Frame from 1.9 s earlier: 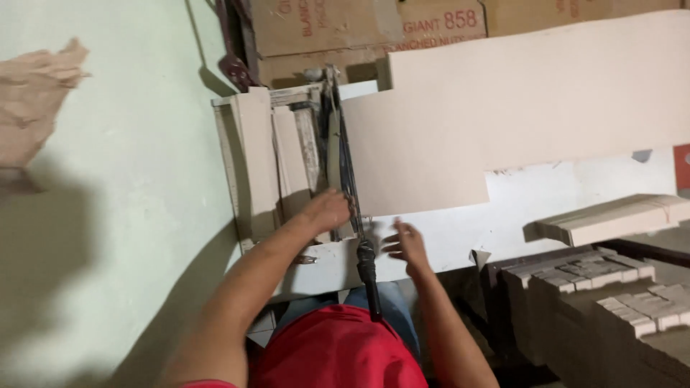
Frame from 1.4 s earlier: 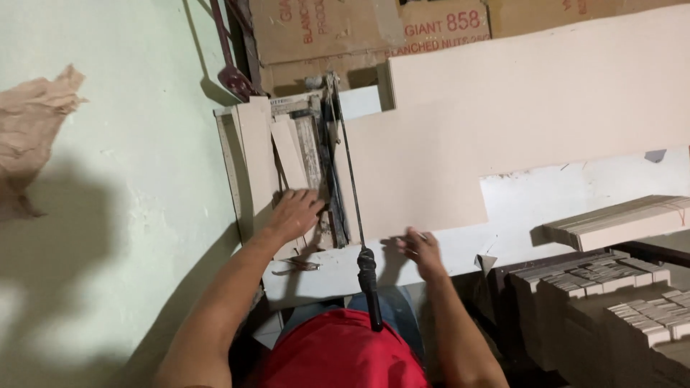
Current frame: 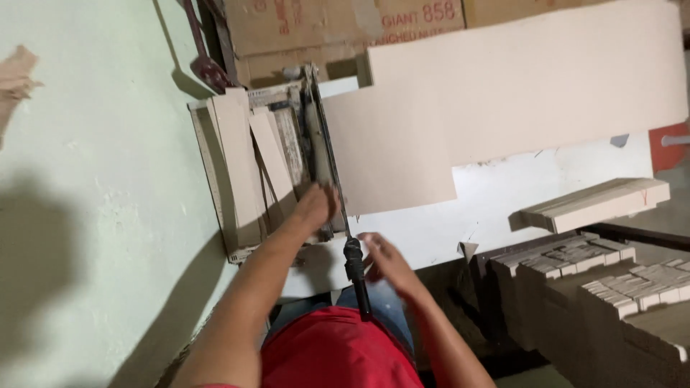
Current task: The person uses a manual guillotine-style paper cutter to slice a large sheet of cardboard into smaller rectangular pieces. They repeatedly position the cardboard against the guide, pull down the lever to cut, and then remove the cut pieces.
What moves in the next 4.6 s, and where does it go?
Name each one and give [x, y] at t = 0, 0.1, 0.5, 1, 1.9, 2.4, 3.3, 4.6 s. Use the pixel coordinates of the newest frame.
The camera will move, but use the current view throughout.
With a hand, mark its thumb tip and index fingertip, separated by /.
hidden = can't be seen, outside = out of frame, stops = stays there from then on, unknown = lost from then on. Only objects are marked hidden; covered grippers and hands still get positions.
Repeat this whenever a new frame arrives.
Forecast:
short beige cardboard sheet: [388, 148] [388, 148] [393, 160] [376, 149] [382, 143] [382, 143] [366, 150] [377, 144]
narrow cardboard strip: [320, 156] [321, 168] [273, 160] [270, 152] [270, 152] hidden hidden hidden
narrow cardboard strip: hidden hidden hidden hidden [321, 148] [289, 161] [281, 160] hidden
left hand: [327, 191]/[331, 188] [338, 214]/[330, 217] [301, 211]/[302, 198] [336, 200]/[321, 159] [331, 199]/[324, 160] [321, 219]/[317, 218] [329, 190]/[319, 160] [323, 211]/[320, 211]
right hand: [368, 238]/[364, 231] [386, 218]/[390, 220] [418, 206]/[420, 216] [385, 205]/[383, 212] [343, 268]/[361, 231] [396, 203]/[411, 209] [377, 202]/[372, 214] [400, 198]/[409, 205]

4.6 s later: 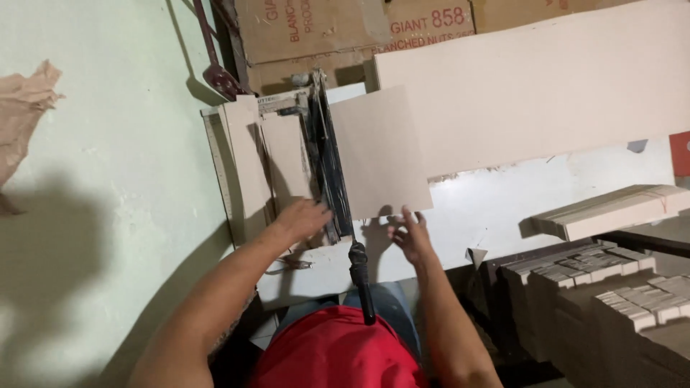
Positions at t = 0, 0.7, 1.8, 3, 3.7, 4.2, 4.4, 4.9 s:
cutter blade lever with black handle: [347, 207] [347, 207] [345, 200] [348, 207] [346, 193] [347, 207] stops
short beige cardboard sheet: [381, 153] [364, 165] [373, 162] [357, 160] [363, 158] [363, 158] [360, 160] [354, 174]
narrow cardboard strip: hidden hidden [329, 166] [288, 161] [288, 161] hidden hidden hidden
narrow cardboard strip: hidden hidden hidden hidden [330, 159] [329, 169] [284, 166] [287, 166]
left hand: [327, 218]/[324, 218] [335, 210]/[324, 167] [332, 211]/[328, 168] [341, 205]/[329, 169] [335, 212]/[325, 168] [351, 221]/[346, 215] [322, 230]/[319, 231] [319, 209]/[321, 192]
right hand: [403, 206]/[412, 213] [387, 215]/[383, 225] [350, 272]/[364, 240] [394, 206]/[399, 187] [358, 272]/[363, 239] [378, 215]/[389, 207] [381, 211]/[400, 189] [379, 216]/[383, 203]

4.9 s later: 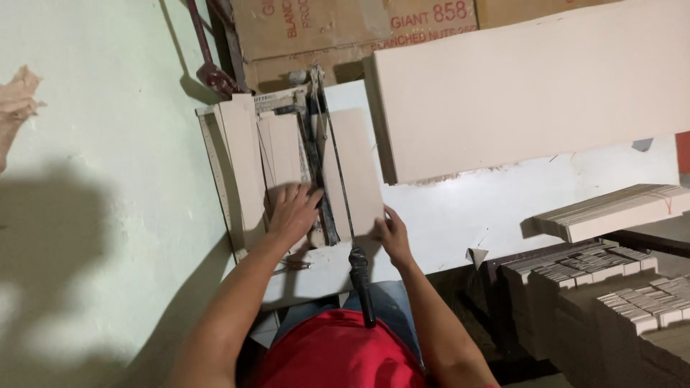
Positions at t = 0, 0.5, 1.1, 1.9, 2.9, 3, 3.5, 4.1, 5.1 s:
short beige cardboard sheet: [353, 175] [344, 163] [360, 163] [359, 155] [343, 158] [346, 161] [352, 161] [352, 161] [326, 166]
narrow cardboard strip: hidden hidden [330, 163] [289, 167] [282, 164] [282, 164] hidden hidden hidden
narrow cardboard strip: hidden hidden hidden hidden hidden hidden [329, 161] [325, 175] [283, 174]
left hand: [317, 211]/[320, 194] [331, 210]/[317, 174] [338, 210]/[326, 168] [309, 224]/[309, 214] [334, 212]/[317, 166] [334, 214]/[321, 168] [334, 211]/[323, 166] [337, 226]/[336, 223] [316, 235]/[317, 227]
right hand: [378, 217]/[383, 204] [366, 223]/[380, 200] [352, 275]/[365, 240] [380, 200]/[386, 184] [345, 252]/[368, 214] [333, 285]/[362, 236] [359, 271]/[362, 239] [364, 204]/[375, 205] [356, 197]/[355, 194]

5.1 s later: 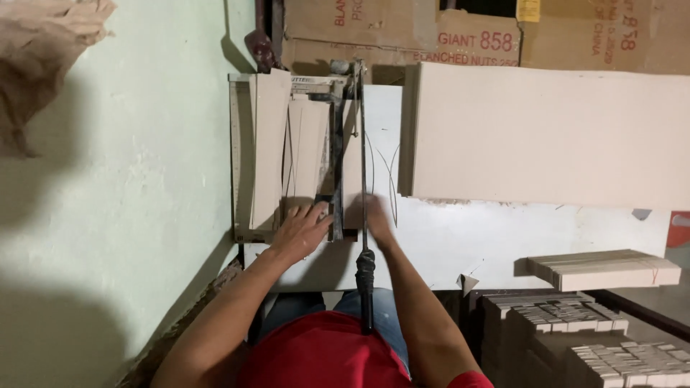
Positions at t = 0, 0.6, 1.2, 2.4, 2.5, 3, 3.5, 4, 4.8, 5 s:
long beige cardboard sheet: [555, 136] [555, 136] [555, 136] [555, 136] [555, 136] [555, 136] [555, 136] [555, 136] [555, 136] [580, 142]
left hand: [327, 229]/[329, 221] [337, 196]/[342, 165] [341, 211]/[345, 167] [298, 156]/[285, 140] [296, 161]/[275, 131] [305, 283]/[306, 273] [298, 280]/[294, 268] [355, 249]/[357, 241] [445, 201]/[422, 192] [442, 193]/[428, 188]
right hand: [372, 200]/[369, 196] [366, 222]/[367, 213] [354, 272]/[369, 246] [440, 311]/[439, 307] [439, 307]/[438, 303] [441, 314]/[446, 309] [412, 344]/[416, 340] [463, 248]/[464, 243] [481, 250]/[477, 244] [493, 217]/[484, 213]

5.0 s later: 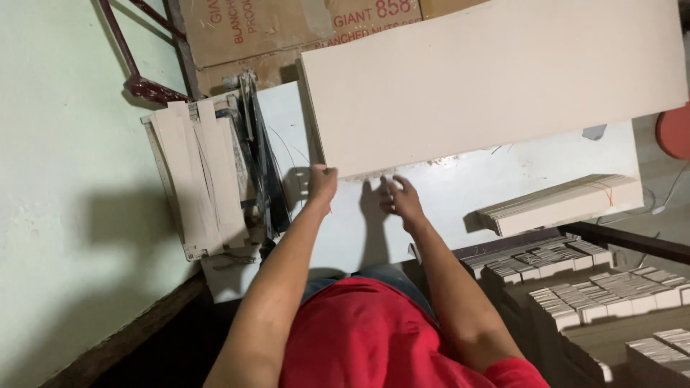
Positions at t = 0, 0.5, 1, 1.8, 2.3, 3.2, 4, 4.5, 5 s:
long beige cardboard sheet: [496, 81] [489, 81] [489, 76] [490, 80] [498, 74] [504, 71] [479, 121] [444, 151] [438, 142]
left hand: [335, 171]/[329, 170] [322, 170]/[321, 165] [335, 174]/[328, 163] [335, 158]/[327, 153] [345, 138]/[349, 141] [358, 144]/[351, 153] [214, 253]/[220, 250] [240, 282]/[243, 274] [237, 256]/[240, 249]
right hand: [390, 182]/[392, 180] [387, 159]/[387, 166] [383, 158]/[384, 160] [381, 167]/[382, 170] [395, 153]/[381, 159] [388, 155]/[379, 167] [384, 204]/[390, 210] [342, 232]/[352, 238] [332, 222]/[342, 227]

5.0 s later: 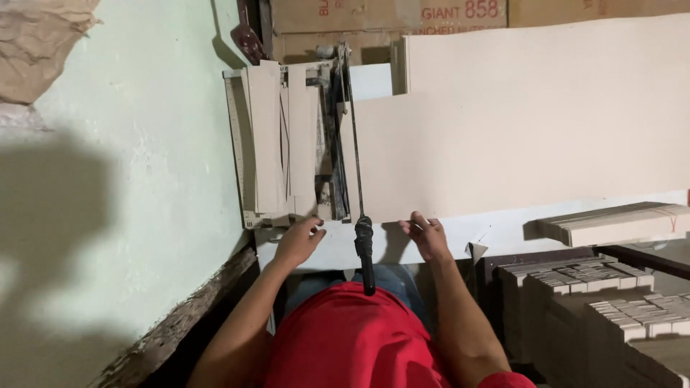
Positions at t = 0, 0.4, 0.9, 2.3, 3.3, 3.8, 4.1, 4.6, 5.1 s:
cutter blade lever with black handle: [359, 183] [359, 183] [359, 183] [359, 183] [359, 183] [356, 169] [354, 171] [356, 185] [356, 185]
long beige cardboard sheet: [517, 149] [515, 141] [500, 123] [538, 130] [531, 120] [522, 119] stops
narrow cardboard strip: hidden hidden hidden hidden hidden [343, 134] [342, 131] [314, 160] [302, 148]
left hand: [325, 231]/[322, 226] [333, 204]/[333, 192] [348, 181]/[340, 138] [322, 188]/[323, 189] [349, 180]/[337, 140] [338, 182]/[340, 136] [346, 179]/[339, 136] [340, 196]/[335, 198] [311, 187]/[311, 182]
right hand: [412, 212]/[419, 218] [404, 200]/[400, 211] [400, 190]/[395, 198] [429, 187]/[428, 199] [398, 188]/[396, 201] [356, 247]/[366, 215] [350, 248]/[371, 215] [362, 179]/[360, 172] [396, 194]/[396, 200]

